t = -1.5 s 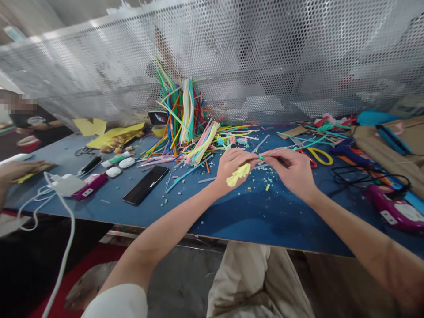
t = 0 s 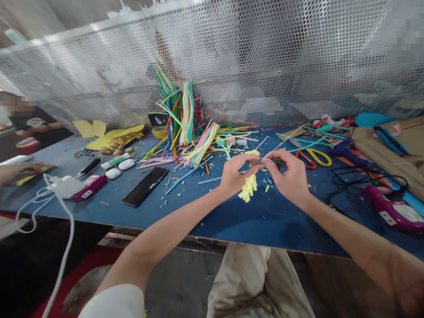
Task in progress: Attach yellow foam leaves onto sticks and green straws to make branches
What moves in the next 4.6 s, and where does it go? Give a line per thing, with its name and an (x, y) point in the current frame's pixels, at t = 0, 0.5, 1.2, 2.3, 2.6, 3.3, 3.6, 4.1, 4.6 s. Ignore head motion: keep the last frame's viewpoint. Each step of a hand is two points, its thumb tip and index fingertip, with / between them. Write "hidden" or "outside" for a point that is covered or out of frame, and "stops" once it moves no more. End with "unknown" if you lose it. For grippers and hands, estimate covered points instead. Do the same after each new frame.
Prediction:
left hand: (263, 168)/(260, 161) (259, 165)/(259, 165) (262, 168)/(263, 180) (259, 166)/(257, 173) (259, 167)/(255, 175) (261, 168)/(255, 162) (259, 168)/(258, 161) (262, 167)/(260, 165) (260, 175)/(257, 177)
right hand: (267, 161)/(267, 163) (267, 163)/(265, 165) (267, 167)/(267, 167) (266, 164)/(265, 165) (266, 167)/(263, 165) (269, 159)/(269, 162) (267, 161)/(266, 165) (269, 163)/(265, 165) (267, 170)/(263, 173)

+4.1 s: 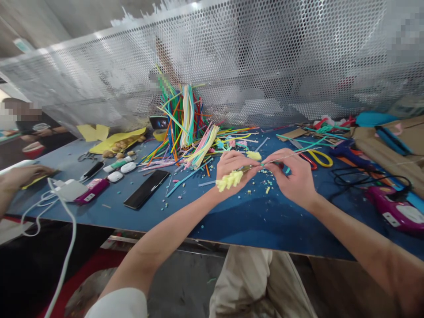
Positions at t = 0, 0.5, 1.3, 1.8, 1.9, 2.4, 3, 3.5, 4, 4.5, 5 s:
yellow-leaf branch with green-wrapped stem: (258, 164) (260, 173) (262, 163) (256, 167) (256, 167) (260, 164) (259, 171) (266, 162) (256, 167) (260, 164) (261, 174)
left hand: (261, 169)/(259, 167) (260, 177)/(257, 178) (258, 177)/(263, 159) (260, 170)/(257, 164) (260, 170)/(257, 165) (261, 165)/(259, 169) (260, 174)/(257, 178) (256, 171)/(257, 160) (261, 172)/(258, 163) (261, 167)/(258, 166) (261, 176)/(256, 183)
right hand: (268, 164)/(265, 166) (266, 172)/(262, 175) (275, 155)/(278, 162) (266, 165)/(267, 170) (266, 164)/(267, 170) (267, 164)/(267, 166) (265, 171)/(263, 170) (279, 153)/(280, 156) (265, 164)/(267, 168) (268, 165)/(264, 166) (266, 173)/(265, 174)

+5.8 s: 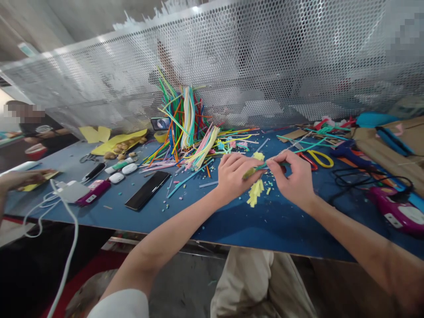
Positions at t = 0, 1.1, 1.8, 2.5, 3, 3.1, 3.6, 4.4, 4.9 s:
yellow-leaf branch with green-wrapped stem: (260, 168) (262, 172) (259, 168) (259, 182) (266, 164) (266, 162) (259, 165) (264, 172) (262, 164)
left hand: (264, 174)/(262, 165) (261, 171)/(261, 179) (263, 173)/(262, 163) (260, 188)/(256, 190) (261, 170)/(266, 162) (262, 172)/(259, 156) (259, 170)/(262, 164) (262, 174)/(264, 180) (262, 174)/(262, 158)
right hand: (270, 163)/(274, 168) (268, 169)/(266, 170) (268, 165)/(272, 172) (265, 179)/(263, 182) (276, 158)/(280, 161) (279, 154)/(282, 159) (270, 163)/(272, 169) (271, 169)/(274, 171) (274, 156)/(276, 163)

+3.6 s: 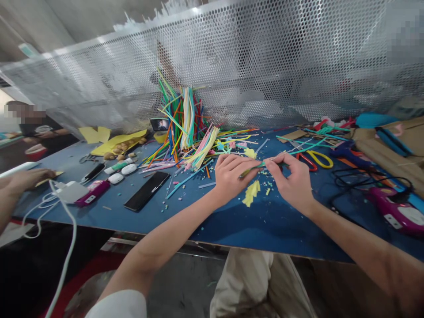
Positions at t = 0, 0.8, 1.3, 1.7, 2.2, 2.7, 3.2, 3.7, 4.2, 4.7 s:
yellow-leaf branch with green-wrapped stem: (258, 166) (263, 172) (261, 165) (258, 162) (258, 164) (262, 173) (268, 160) (261, 165) (260, 164) (260, 174)
left hand: (259, 170)/(261, 165) (261, 174)/(263, 180) (262, 175)/(262, 158) (259, 168)/(257, 162) (260, 169)/(257, 166) (262, 176)/(260, 182) (253, 165)/(249, 151) (260, 171)/(259, 165) (261, 170)/(259, 166) (259, 177)/(251, 181)
right hand: (269, 164)/(272, 169) (270, 170)/(273, 172) (273, 156)/(275, 163) (267, 163)/(263, 163) (263, 165)/(262, 165) (266, 172)/(266, 174) (282, 151)/(284, 158) (270, 161)/(271, 168) (270, 164)/(268, 168) (267, 172)/(265, 175)

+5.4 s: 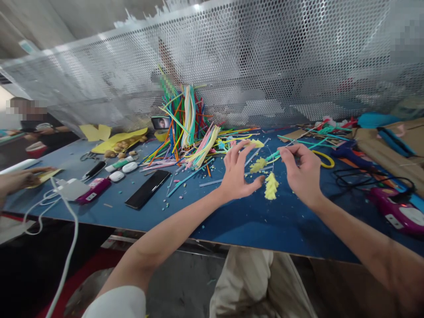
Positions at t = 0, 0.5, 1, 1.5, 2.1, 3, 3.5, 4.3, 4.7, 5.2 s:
yellow-leaf branch with green-wrapped stem: (270, 159) (263, 164) (259, 166) (261, 166) (269, 160) (260, 162) (264, 166) (266, 162) (261, 166) (261, 161)
left hand: (267, 179)/(256, 146) (265, 172)/(264, 152) (261, 169)/(260, 165) (264, 173)/(261, 172) (261, 167)/(260, 161) (261, 166)/(259, 164) (262, 170)/(262, 179) (261, 163)/(268, 167) (266, 174)/(261, 161) (262, 167)/(259, 164)
right hand: (283, 150)/(282, 155) (275, 157)/(273, 162) (268, 161)/(268, 166) (269, 163)/(268, 166) (282, 151)/(285, 157) (270, 160)/(269, 162) (273, 162)/(270, 161) (278, 153)/(277, 158) (271, 160)/(273, 165) (269, 160)/(270, 162)

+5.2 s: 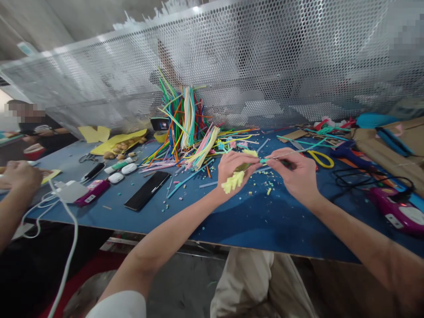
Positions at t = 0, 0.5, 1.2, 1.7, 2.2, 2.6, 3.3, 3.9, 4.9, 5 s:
yellow-leaf branch with green-wrapped stem: (260, 162) (262, 171) (267, 160) (259, 161) (262, 164) (264, 170) (269, 158) (267, 161) (265, 165) (266, 168)
left hand: (262, 167)/(259, 164) (262, 175)/(258, 179) (268, 176)/(257, 146) (257, 165)/(255, 162) (264, 170)/(259, 169) (263, 175)/(262, 180) (264, 171)/(240, 145) (265, 171)/(246, 152) (263, 170)/(263, 176) (264, 171)/(264, 179)
right hand: (269, 160)/(270, 163) (268, 169)/(268, 168) (279, 152)/(279, 157) (268, 162)/(265, 162) (271, 161)/(270, 163) (272, 167)/(272, 166) (284, 148)/(286, 155) (279, 153)/(281, 158) (277, 160)/(276, 163) (275, 162)/(276, 163)

